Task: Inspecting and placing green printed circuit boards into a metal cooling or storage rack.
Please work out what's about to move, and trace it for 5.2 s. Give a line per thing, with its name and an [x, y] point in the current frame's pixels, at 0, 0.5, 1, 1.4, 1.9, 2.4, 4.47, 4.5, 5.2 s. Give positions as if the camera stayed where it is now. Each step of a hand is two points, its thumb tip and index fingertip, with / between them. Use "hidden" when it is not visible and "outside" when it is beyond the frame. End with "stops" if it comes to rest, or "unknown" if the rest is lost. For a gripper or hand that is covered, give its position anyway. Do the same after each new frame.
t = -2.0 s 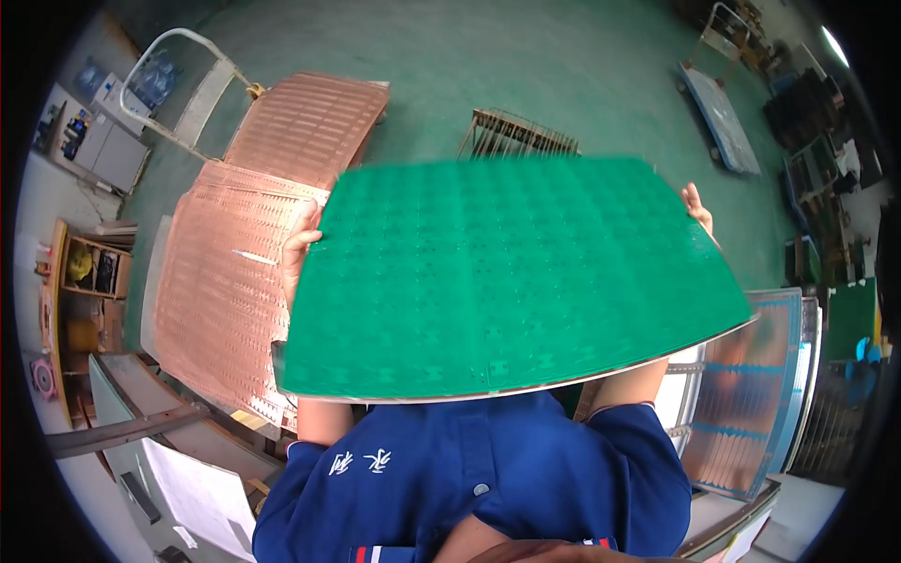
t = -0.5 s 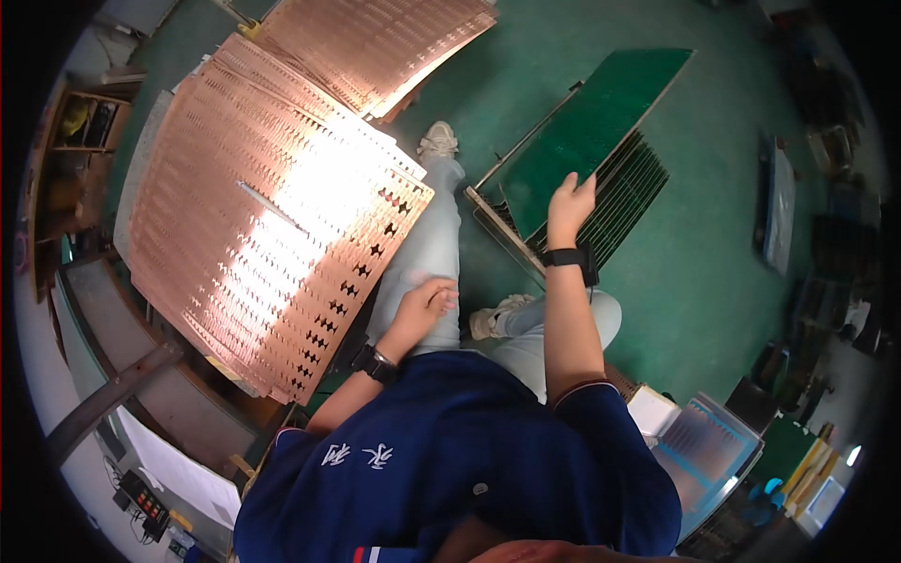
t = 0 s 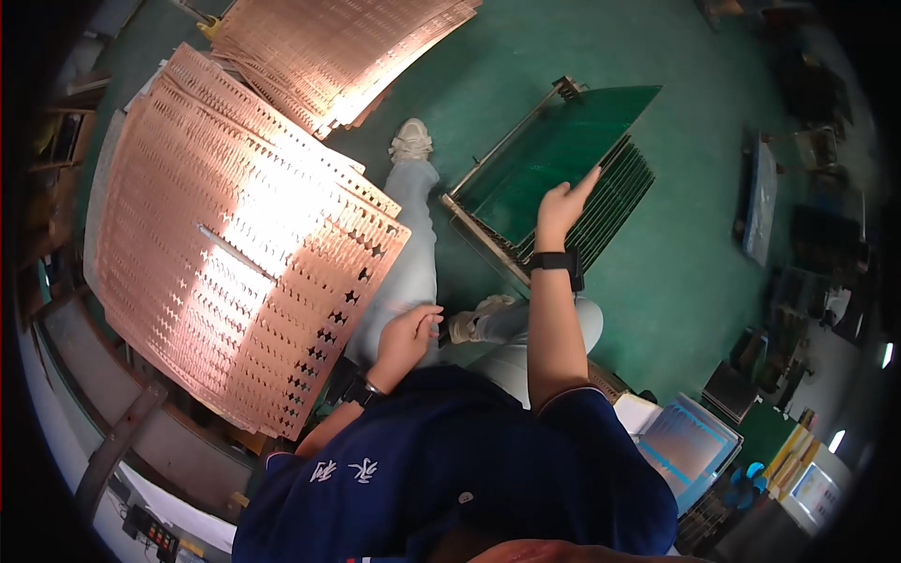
green printed circuit board: [560, 158] [575, 176] hidden hidden hidden hidden hidden hidden hidden
green printed circuit board: hidden hidden [544, 368] [538, 360] [536, 358] [526, 346] [614, 353] stops
left hand: [431, 318]/[439, 311] [425, 320]/[434, 314] [426, 314]/[433, 307] [435, 333]/[441, 326] [430, 341]/[435, 334] [451, 341]/[456, 334] [426, 285]/[433, 254] [425, 285]/[432, 255] [408, 286]/[422, 265]
right hand: [569, 182]/[606, 168] [547, 216]/[557, 199] [539, 386]/[549, 389] [524, 386]/[541, 389] [524, 385]/[538, 389] [517, 367]/[515, 366] [678, 433]/[685, 407] [678, 432]/[685, 406] [686, 426]/[692, 399]

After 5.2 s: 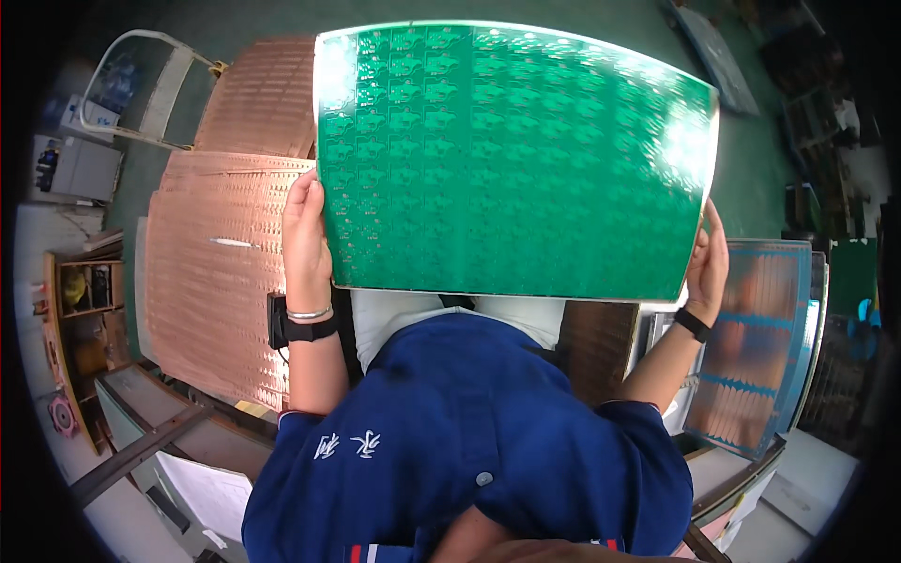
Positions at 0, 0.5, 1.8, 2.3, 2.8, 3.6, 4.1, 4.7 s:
green printed circuit board: [514, 162] [540, 190] [534, 115] [462, 69] [437, 89] [440, 103] [450, 107] hidden
left hand: [315, 183]/[323, 171] [343, 196]/[344, 176] [415, 208]/[412, 200] [425, 280]/[429, 271] [415, 272]/[421, 263] [412, 269]/[417, 260] [410, 275]/[418, 268] [438, 247]/[448, 242]
right hand: [716, 229]/[707, 204] [728, 223]/[718, 196] [549, 217]/[549, 201] [459, 118]/[467, 112] [445, 112]/[464, 81] [441, 123]/[455, 90] [434, 145]/[446, 118] [561, 173]/[561, 168]

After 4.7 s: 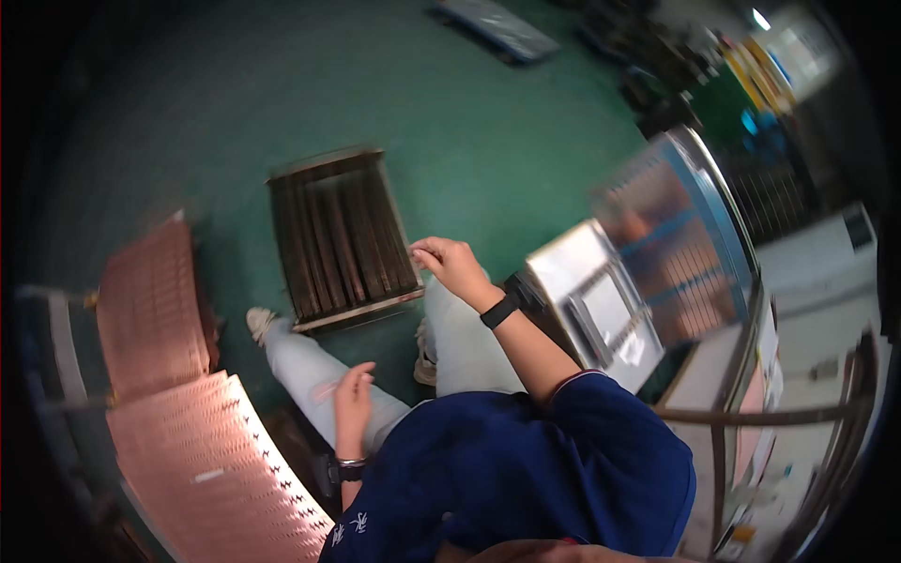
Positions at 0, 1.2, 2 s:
left hand: [364, 376]/[369, 366] [632, 226]/[635, 210] [724, 423]/[738, 388]
right hand: [418, 254]/[416, 248] [758, 493]/[764, 487] [743, 466]/[749, 470]

